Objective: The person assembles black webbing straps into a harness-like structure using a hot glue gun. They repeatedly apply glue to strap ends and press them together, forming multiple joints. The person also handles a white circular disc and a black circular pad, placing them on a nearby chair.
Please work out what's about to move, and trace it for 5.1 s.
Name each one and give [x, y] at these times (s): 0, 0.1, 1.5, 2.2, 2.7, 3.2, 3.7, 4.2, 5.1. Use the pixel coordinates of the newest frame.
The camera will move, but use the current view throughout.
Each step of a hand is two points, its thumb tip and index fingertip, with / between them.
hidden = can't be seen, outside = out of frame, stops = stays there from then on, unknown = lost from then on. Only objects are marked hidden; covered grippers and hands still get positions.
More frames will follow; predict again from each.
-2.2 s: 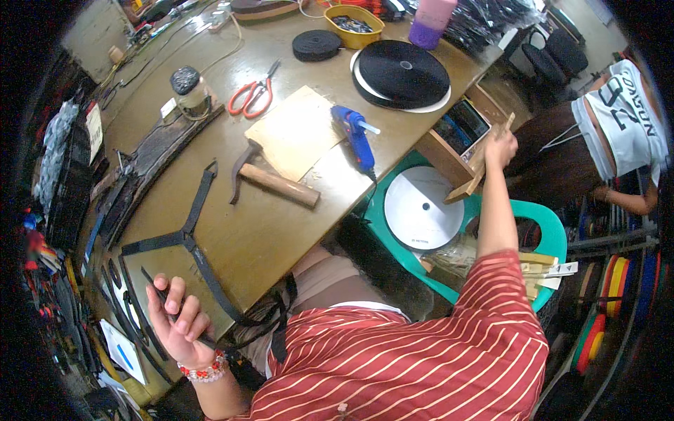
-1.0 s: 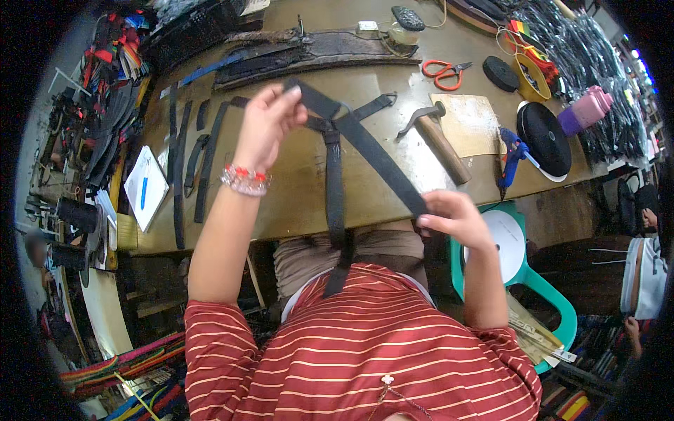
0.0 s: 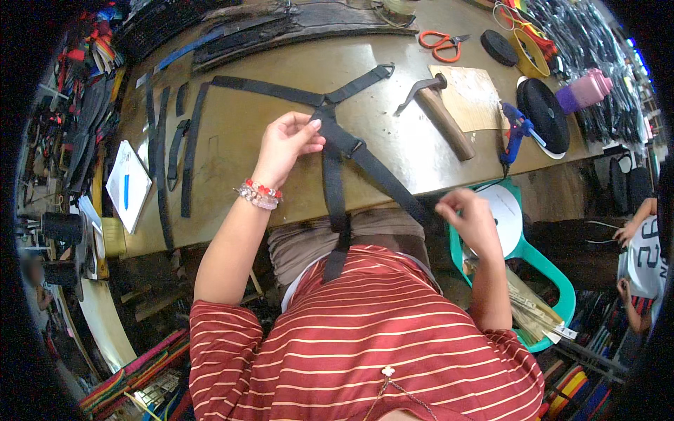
blue hot glue gun: [516, 128] [516, 128] [516, 128] [516, 128] [521, 128] [404, 125] [371, 143] [365, 105] [367, 107]
long black strap with metal ring: [363, 156] [363, 156] [355, 141] [349, 137] [369, 150] stops
left hand: [316, 121]/[316, 124] [317, 122]/[317, 124] [323, 122]/[330, 116] [336, 126]/[328, 117] [338, 130]/[328, 116] [329, 113]/[329, 112] [315, 111]/[331, 100] stops
right hand: [437, 214]/[442, 209] [434, 204]/[442, 198] [361, 156]/[358, 139] [356, 156]/[351, 137] [515, 134]/[537, 136] [410, 138]/[420, 126] [376, 163]/[396, 142] [372, 123]/[381, 105] [377, 127]/[390, 108]

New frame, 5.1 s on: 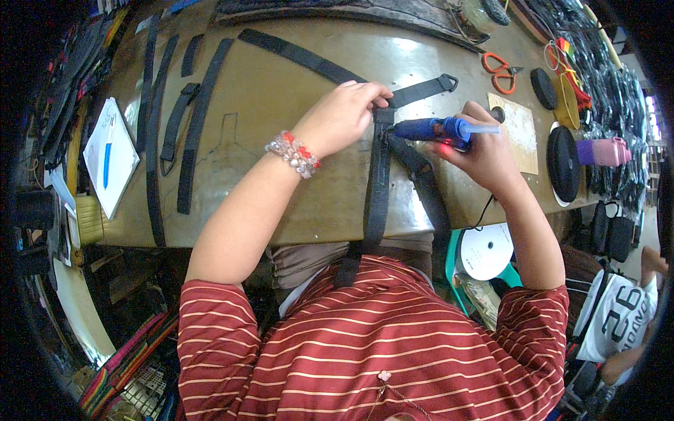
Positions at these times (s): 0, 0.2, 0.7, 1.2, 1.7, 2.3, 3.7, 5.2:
blue hot glue gun: [437, 131] [436, 119] [432, 118] [552, 174] [546, 180] stops
black fabric strip: hidden hidden hidden hidden [272, 43] outside [392, 194] [392, 185]
left hand: [362, 107]/[386, 95] [361, 108]/[385, 96] [356, 107]/[383, 95] [350, 103]/[376, 92] [264, 41]/[267, 36] outside [363, 227]/[369, 214] [369, 227]/[370, 216]
right hand: [434, 150]/[451, 133] [430, 139]/[448, 121] [426, 137]/[451, 122] [540, 172]/[541, 174] [503, 181]/[513, 173] [477, 126]/[479, 114] [380, 169]/[391, 164] [388, 150]/[382, 135]

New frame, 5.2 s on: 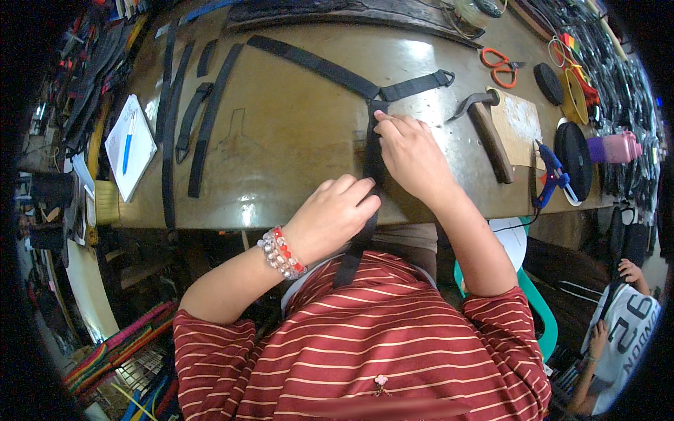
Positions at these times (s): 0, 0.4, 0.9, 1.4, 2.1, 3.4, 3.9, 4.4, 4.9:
wooden-handled hammer: [488, 132] [483, 121] [406, 120] [398, 178] [472, 152] stops
long black strap with metal ring: [417, 167] [417, 167] [417, 167] [417, 167] [381, 146] [378, 137] stops
black fabric strip: [374, 163] [368, 180] [368, 180] [368, 180] hidden [371, 168] [367, 164] [369, 169] [377, 169]
left hand: [366, 216]/[367, 205] [372, 148]/[371, 144] [366, 96]/[368, 93] [366, 97]/[370, 92] [361, 173]/[363, 137] [360, 95]/[349, 96] [364, 98]/[361, 87] [364, 106]/[375, 88] [371, 106]/[381, 86]
right hand: [385, 142]/[380, 129] [486, 128]/[497, 101] [421, 152]/[412, 113] [417, 201]/[419, 163] [394, 179]/[389, 161] [387, 175]/[386, 156] stops

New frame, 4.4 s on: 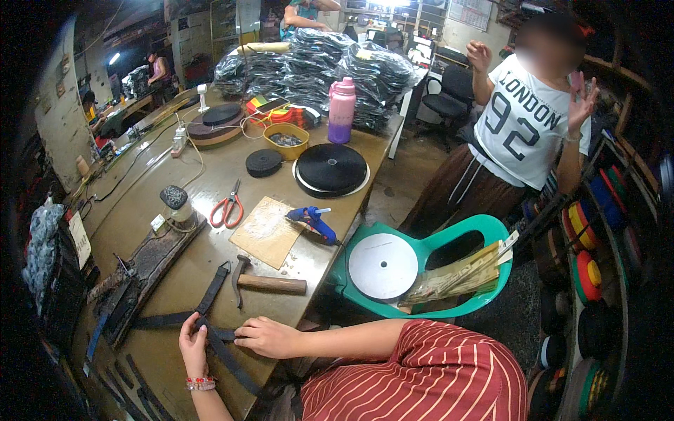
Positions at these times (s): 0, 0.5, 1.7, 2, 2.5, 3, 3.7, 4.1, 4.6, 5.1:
right hand: [252, 348]/[238, 342] [250, 348]/[238, 342] [250, 348]/[238, 342] [250, 348]/[238, 341] [250, 348]/[238, 341] [249, 348]/[239, 341] [250, 348]/[238, 341] [249, 347]/[237, 341] [248, 346]/[235, 340] [245, 340]/[232, 330]

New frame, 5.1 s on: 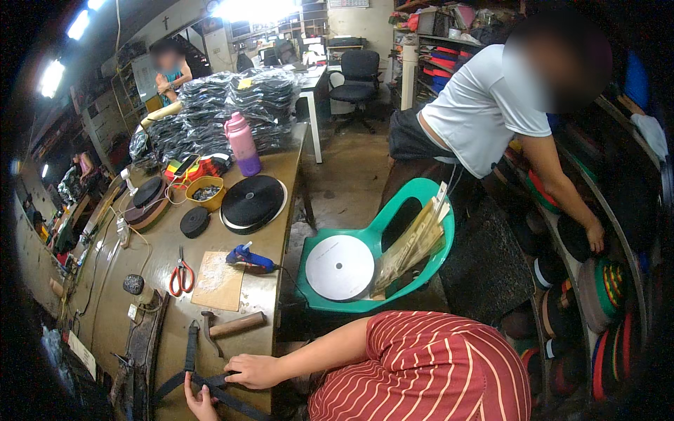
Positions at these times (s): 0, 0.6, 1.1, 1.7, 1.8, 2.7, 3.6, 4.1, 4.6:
Y-shaped black webbing harness: [190, 374] [190, 374] [194, 375] outside outside hidden [123, 404] stops
long black strap with metal ring: [220, 380] [221, 381] [222, 380] [209, 417] outside outside [153, 381] [148, 383] [148, 389]
black fabric strip: [232, 402] [233, 405] [235, 407] outside outside outside outside outside outside
left hand: [206, 387]/[188, 373] [209, 391]/[185, 373] [209, 391]/[191, 376] outside outside unknown
right hand: [243, 383]/[228, 379] [243, 385]/[230, 381] [242, 386]/[230, 382] [262, 409]/[244, 404] [269, 417]/[253, 418] outside [185, 349]/[170, 349] [190, 350]/[178, 348] [189, 353]/[180, 351]

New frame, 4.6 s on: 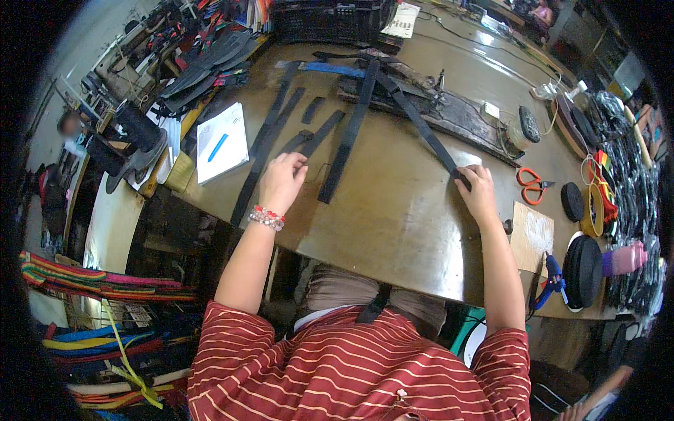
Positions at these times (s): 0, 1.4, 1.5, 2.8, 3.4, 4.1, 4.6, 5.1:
long black strap with metal ring: [415, 116] [412, 124] [413, 124] [423, 142] stops
long plain black strap: [264, 151] [263, 155] [264, 153] [455, 257] [466, 265] [447, 299] [439, 292] [429, 288]
short black strap with metal ring: [294, 143] [294, 143] [294, 143] [294, 143] [306, 130] [412, 270] [409, 279] [410, 284]
left hand: [302, 171]/[299, 164] [251, 189]/[240, 179] [252, 190]/[242, 179] [453, 220]/[454, 219] [313, 136]/[313, 125] [430, 248]/[428, 254] [431, 259]/[432, 259] [428, 267]/[433, 268]
right hand: [459, 181]/[461, 170] [470, 177]/[470, 169] [470, 176]/[470, 169] [446, 257]/[454, 240] [466, 249]/[457, 240] [447, 269]/[439, 260] [440, 278]/[429, 284] [431, 284]/[427, 285]

